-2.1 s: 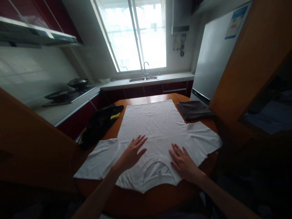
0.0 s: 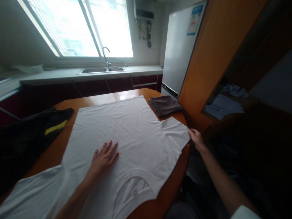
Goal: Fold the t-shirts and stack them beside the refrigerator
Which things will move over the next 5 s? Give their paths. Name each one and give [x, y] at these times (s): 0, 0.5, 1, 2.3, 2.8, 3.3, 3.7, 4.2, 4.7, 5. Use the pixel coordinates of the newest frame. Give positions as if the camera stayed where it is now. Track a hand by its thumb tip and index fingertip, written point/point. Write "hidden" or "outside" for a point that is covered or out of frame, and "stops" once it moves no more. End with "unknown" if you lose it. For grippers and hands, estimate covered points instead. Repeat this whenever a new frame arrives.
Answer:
left hand: [116, 153]/[117, 144] [116, 153]/[117, 144] [116, 154]/[117, 144] [144, 155]/[145, 156] [142, 156]/[144, 157] [142, 157]/[144, 157] [143, 157]/[145, 158] [143, 156]/[145, 156] [143, 156]/[144, 158] [143, 156]/[144, 158]
right hand: [189, 129]/[189, 129] [187, 125]/[188, 126] [147, 149]/[145, 146] [149, 127]/[149, 127] [150, 120]/[149, 121] [156, 119]/[152, 116] [155, 121]/[154, 115] [155, 122]/[155, 115] [154, 128]/[154, 119] [156, 133]/[155, 124]

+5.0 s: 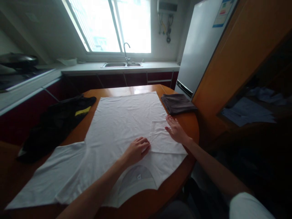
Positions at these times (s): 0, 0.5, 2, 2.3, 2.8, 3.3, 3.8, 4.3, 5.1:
left hand: [150, 147]/[150, 150] [150, 148]/[150, 150] [149, 150]/[153, 147] [149, 150]/[154, 146] [149, 150]/[154, 146] [149, 150]/[154, 146] [149, 150]/[154, 146] [149, 150]/[155, 146] [146, 144]/[150, 143]
right hand: [164, 129]/[165, 119] [168, 137]/[167, 127] [169, 115]/[164, 111] [162, 129]/[164, 120] [166, 128]/[168, 119] [163, 125]/[165, 118] [165, 131]/[166, 121] [168, 141]/[166, 130] [158, 131]/[161, 121]

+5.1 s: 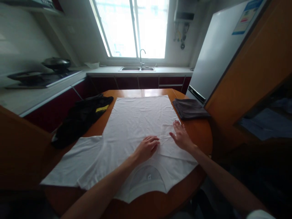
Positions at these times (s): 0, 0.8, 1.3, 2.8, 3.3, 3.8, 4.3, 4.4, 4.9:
left hand: [157, 145]/[161, 145] [158, 146]/[163, 145] [158, 146]/[163, 146] [54, 178]/[49, 178] [58, 164]/[54, 163] [112, 148]/[117, 142] [105, 153]/[110, 145] [108, 157]/[112, 146] [109, 151]/[113, 142]
right hand: [169, 133]/[172, 124] [168, 138]/[169, 128] [172, 135]/[174, 125] [161, 145]/[161, 137] [153, 145]/[152, 138] [147, 153]/[145, 148] [132, 160]/[129, 161] [132, 160]/[130, 163] [131, 173]/[130, 170]

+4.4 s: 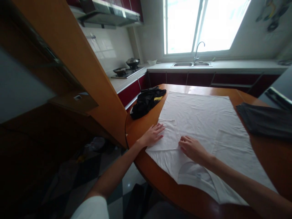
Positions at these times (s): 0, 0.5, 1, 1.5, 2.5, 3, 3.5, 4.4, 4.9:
left hand: [164, 136]/[167, 128] [165, 131]/[167, 125] [169, 138]/[173, 134] [153, 132]/[154, 127] [148, 150]/[149, 150] [146, 151]/[150, 151] [155, 133]/[159, 130] [169, 126]/[166, 118] [174, 134]/[174, 125]
right hand: [183, 148]/[181, 149] [184, 157]/[182, 154] [224, 169]/[218, 165] outside [188, 157]/[183, 154] [186, 149]/[186, 150] [185, 150]/[185, 152] [244, 153]/[238, 148] [259, 153]/[246, 142]

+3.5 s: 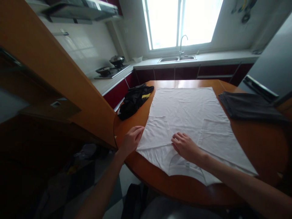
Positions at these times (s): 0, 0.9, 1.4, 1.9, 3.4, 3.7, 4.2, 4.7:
left hand: [142, 132]/[147, 128] [157, 123]/[154, 115] [163, 130]/[163, 121] [163, 129]/[162, 121] [163, 132]/[164, 123] [162, 130]/[163, 123] [155, 131]/[156, 124] [147, 135]/[147, 128]
right hand: [173, 144]/[173, 146] [223, 137]/[219, 134] [236, 135]/[226, 127] [219, 139]/[219, 131] [219, 139]/[219, 130] [219, 139]/[218, 130] [218, 139]/[218, 131] [219, 141]/[220, 133]

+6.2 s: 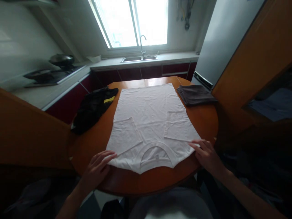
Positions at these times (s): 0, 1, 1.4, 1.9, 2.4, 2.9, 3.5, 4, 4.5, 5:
white t-shirt: [150, 118] [148, 119] [149, 124] [148, 128] [149, 116] [148, 111] stops
left hand: [107, 163]/[117, 156] [100, 168]/[109, 164] [95, 179]/[104, 176] [96, 168]/[100, 166] [112, 127]/[112, 126] [113, 117]/[112, 117] [115, 117]/[114, 117] [145, 116]/[143, 111] [145, 116]/[143, 110] [150, 120]/[148, 113]
right hand: [199, 150]/[188, 145] [202, 146]/[197, 145] [206, 152]/[202, 152] [205, 140]/[203, 141] [179, 112]/[182, 112] [179, 105]/[180, 105] [177, 106]/[179, 106] [155, 113]/[155, 107] [155, 112]/[156, 105] [155, 114]/[157, 107]

